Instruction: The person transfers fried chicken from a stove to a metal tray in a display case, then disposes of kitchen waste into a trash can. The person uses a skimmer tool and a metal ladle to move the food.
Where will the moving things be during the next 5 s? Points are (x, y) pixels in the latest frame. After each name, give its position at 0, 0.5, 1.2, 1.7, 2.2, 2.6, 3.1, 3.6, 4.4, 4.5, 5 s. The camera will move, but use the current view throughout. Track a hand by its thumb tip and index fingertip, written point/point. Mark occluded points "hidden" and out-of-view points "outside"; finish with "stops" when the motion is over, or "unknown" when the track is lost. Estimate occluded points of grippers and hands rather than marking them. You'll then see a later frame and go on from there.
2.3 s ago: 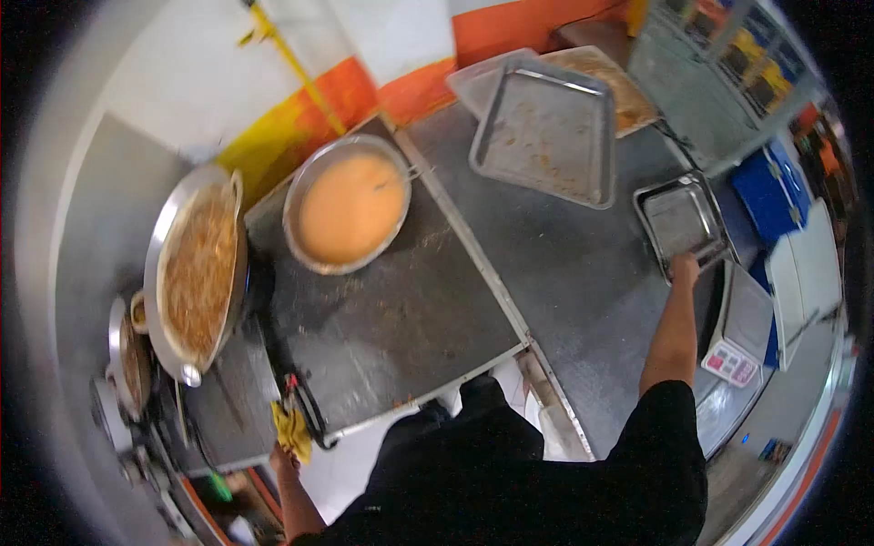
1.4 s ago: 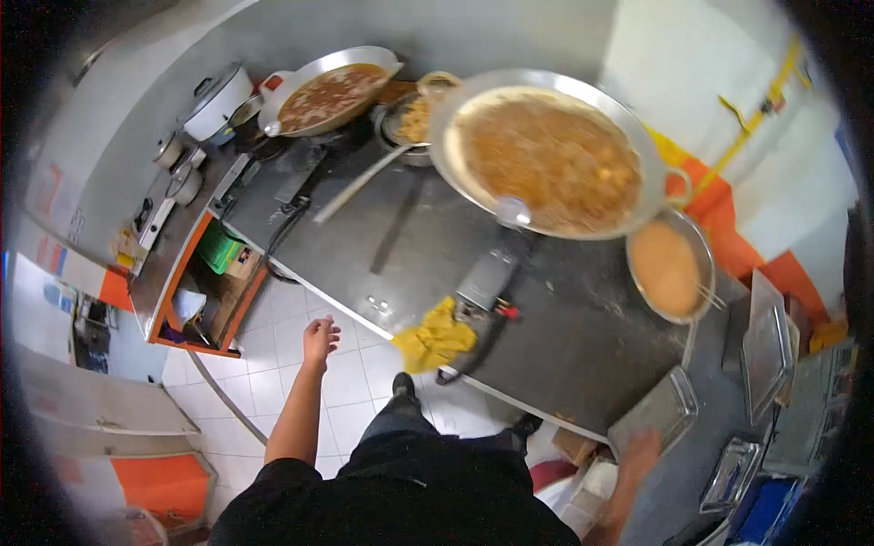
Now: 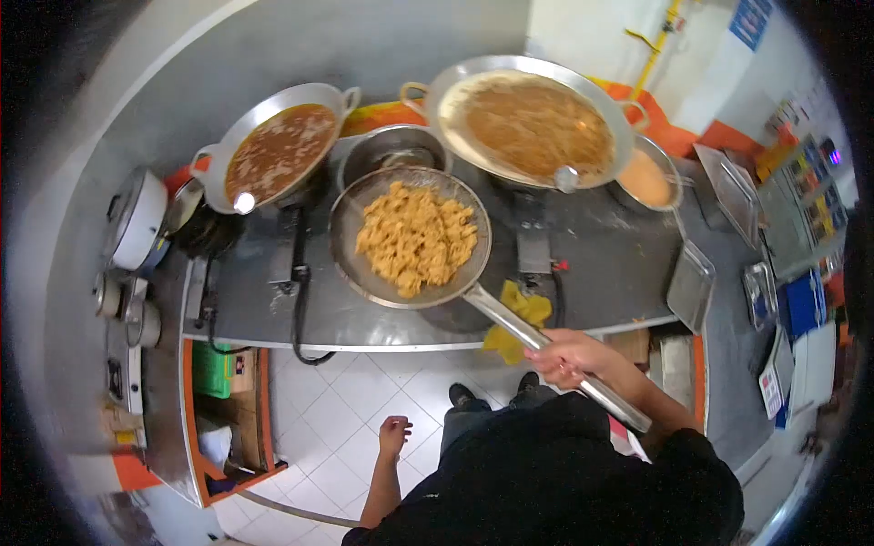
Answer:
deep rectangular metal tray: (691, 287) (691, 287) (723, 286) (736, 289) (742, 288) (737, 290) stops
long-handled mesh skimmer: (411, 239) (721, 299) (778, 295) (783, 285) (772, 289) (772, 289) (779, 289) (780, 286) (736, 227) (662, 202) (404, 179)
heap of fried chicken pieces: (415, 238) (725, 299) (776, 292) (773, 280) (762, 281) (743, 290) (738, 291) stops
left hand: (405, 419)/(406, 420) (592, 356)/(587, 360) (722, 305)/(721, 298) (733, 310)/(731, 304) (739, 312)/(736, 306) (727, 315)/(725, 308) (725, 319)/(723, 311) (725, 318)/(720, 309) (572, 391)/(564, 385) (540, 402)/(532, 397) (407, 466)/(401, 464)
right hand: (532, 356)/(531, 354) (720, 411)/(718, 411) (772, 370)/(770, 374) (776, 356)/(774, 361) (752, 361)/(755, 362) (753, 364)/(756, 364) (760, 364)/(760, 367) (763, 366)/(765, 368) (755, 390)/(751, 383) (735, 387)/(730, 381) (442, 278)/(466, 293)

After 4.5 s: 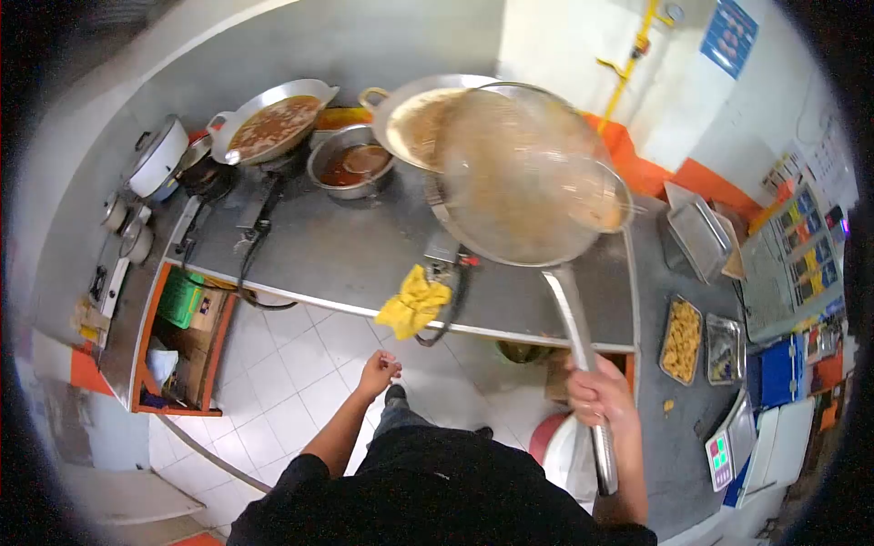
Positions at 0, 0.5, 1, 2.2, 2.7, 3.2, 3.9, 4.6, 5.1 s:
deep rectangular metal tray: (681, 340) (681, 340) (681, 340) (690, 350) (665, 437) outside hidden hidden hidden
long-handled mesh skimmer: (519, 177) (343, 161) (349, 152) (349, 152) (349, 152) hidden hidden hidden hidden
heap of fried chicken pieces: (681, 340) (681, 340) (681, 340) (691, 350) (664, 437) outside hidden hidden hidden
left hand: (398, 366)/(394, 360) (285, 400)/(282, 397) (337, 368)/(338, 367) (671, 365)/(666, 353) (628, 445)/(637, 436) outside outside unknown
right hand: (581, 376)/(573, 367) (318, 211)/(327, 222) (457, 280)/(459, 285) (696, 431)/(695, 432) outside outside outside outside (749, 534)/(748, 534)

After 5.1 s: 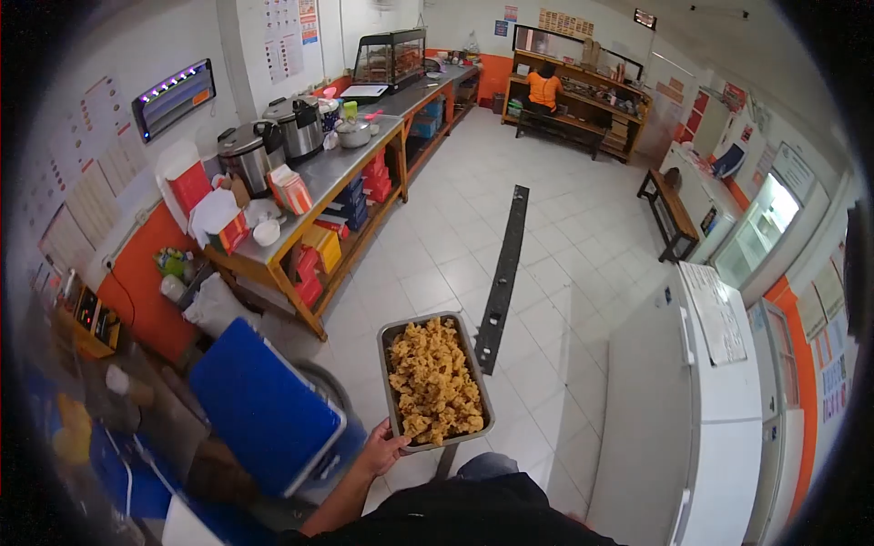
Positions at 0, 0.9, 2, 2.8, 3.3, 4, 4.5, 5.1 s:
deep rectangular metal tray: (436, 381) (427, 113) (425, 80) (431, 82) (428, 83) stops
heap of fried chicken pieces: (434, 381) (426, 126) (424, 87) (429, 87) (426, 89) stops
white-handled knife: hidden (426, 88) (426, 88) (432, 96) (441, 92) (443, 73) (436, 73) (434, 73)
left hand: (408, 438)/(408, 418) (419, 137)/(418, 138) (421, 91)/(419, 92) (433, 88)/(427, 91) (431, 90)/(426, 92) (429, 95)/(427, 96) (423, 98)/(420, 99) (421, 97)/(418, 98)
right hand: (544, 503)/(540, 508) (516, 189)/(513, 192) (475, 96)/(475, 98) (438, 99)/(435, 98) (443, 93)/(445, 96) (452, 71)/(452, 73) (444, 74)/(443, 75) (443, 73)/(440, 73)

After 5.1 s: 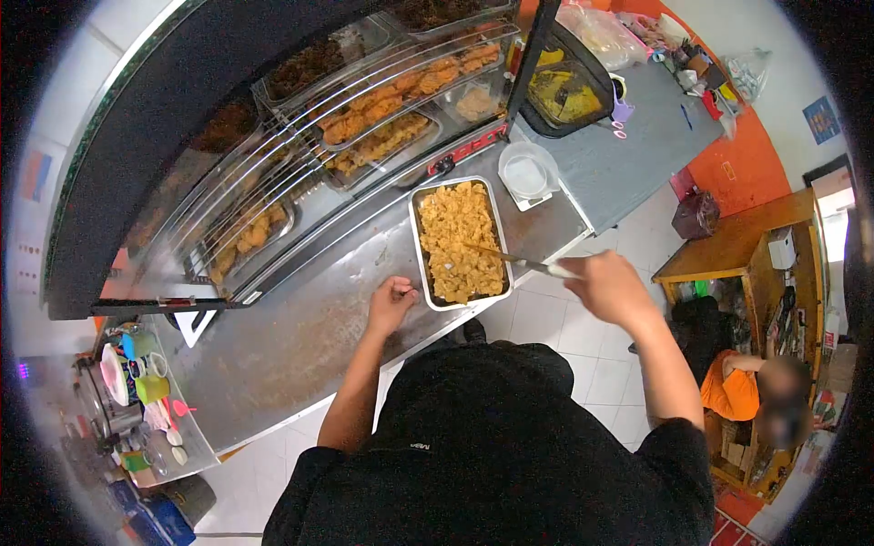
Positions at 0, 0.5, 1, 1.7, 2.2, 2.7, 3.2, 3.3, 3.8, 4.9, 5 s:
deep rectangular metal tray: (460, 243) (460, 243) (460, 243) (460, 243) (460, 243) (460, 243) (460, 243) (460, 243) (460, 243) (468, 131) (452, 108)
heap of fried chicken pieces: (460, 242) (460, 242) (460, 242) (460, 242) (460, 242) (460, 242) (460, 242) (460, 242) (460, 242) (468, 129) (452, 106)
white-handled knife: (526, 263) (523, 239) (494, 217) stops
sliding glass display door: (417, 98) (417, 98) (413, 93) (217, 208) stops
metal tray of small fried scraps: (314, 66) (314, 66) (314, 66) (313, 65) (383, 46) (521, 182) (385, 316) (368, 323) (325, 330) stops
left hand: (416, 294)/(408, 285) (400, 307)/(394, 299) (368, 358)/(363, 351) (360, 368)/(354, 361) (370, 368)/(365, 361) (392, 351)/(389, 343) (394, 370)/(391, 369) (375, 372)/(373, 375) (423, 315)/(411, 305) (448, 246)/(438, 213) (435, 211)/(425, 185)
right hand: (580, 285)/(569, 268) (545, 285)/(543, 266) (506, 66)/(512, 52) (350, 46)/(346, 51) (447, 23)/(448, 36) (628, 179)/(621, 182) (435, 306)/(435, 310) (426, 326)/(427, 328) (503, 291)/(508, 294) (579, 179)/(583, 184) (564, 130)/(567, 136)

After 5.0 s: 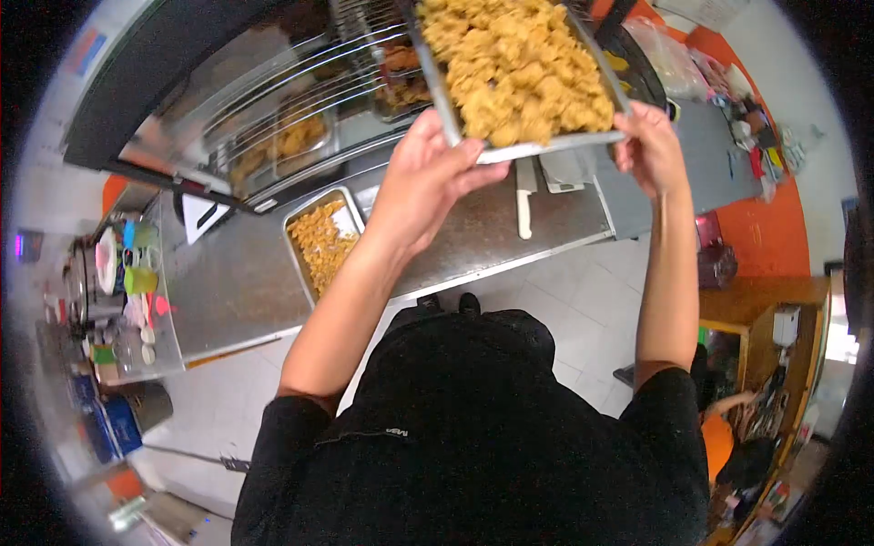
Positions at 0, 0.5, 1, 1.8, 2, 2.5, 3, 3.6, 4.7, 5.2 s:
deep rectangular metal tray: (516, 66) outside outside outside stops
heap of fried chicken pieces: (516, 66) outside outside outside stops
metal tray of small fried scraps: (326, 243) (326, 243) (326, 243) (355, 252) (371, 249) (395, 221) stops
left hand: (478, 143)/(475, 118) (438, 57)/(402, 44) (314, 270)/(301, 260) (375, 311)/(361, 309) (392, 307)/(387, 303) (483, 309)/(487, 300) (605, 318)/(602, 316) (700, 238)/(695, 240) (769, 188)/(766, 182) (778, 183)/(775, 177)
right hand: (616, 115)/(617, 122) outside outside (398, 273)/(403, 279) (422, 257)/(421, 264) (564, 333)/(566, 332) (585, 423)/(574, 423) (688, 352)/(683, 350) (754, 190)/(760, 191) (772, 188)/(773, 189)

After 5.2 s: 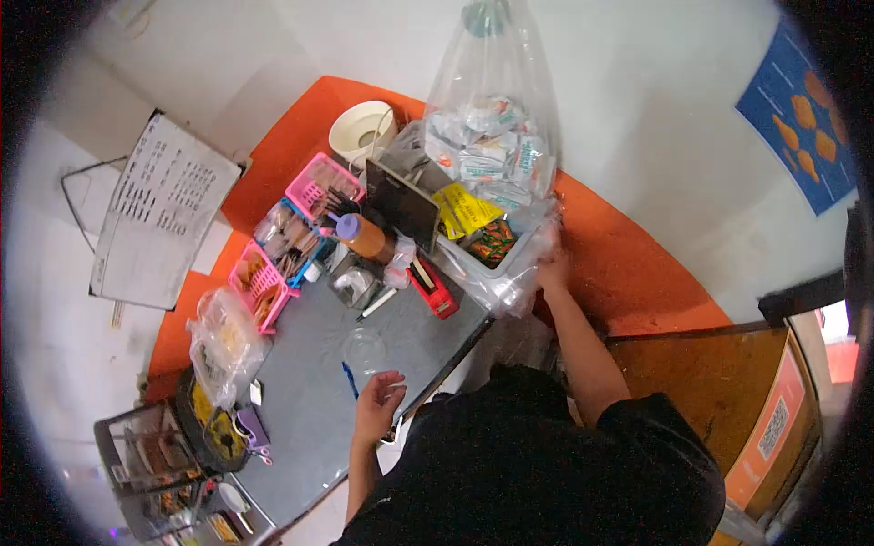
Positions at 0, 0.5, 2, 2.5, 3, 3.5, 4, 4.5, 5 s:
metal tray of small fried scraps: (224, 527) (224, 527) (224, 527) (224, 527) (224, 527) (224, 527) (223, 530) outside outside
clear plastic bag: (538, 253) (530, 263) outside outside outside outside outside outside outside
left hand: (403, 392)/(397, 376) (400, 408)/(393, 394) outside outside outside outside outside outside outside
right hand: (535, 259)/(543, 254) (565, 246)/(572, 240) (257, 537)/(253, 534) outside outside outside (225, 530)/(225, 527) outside outside

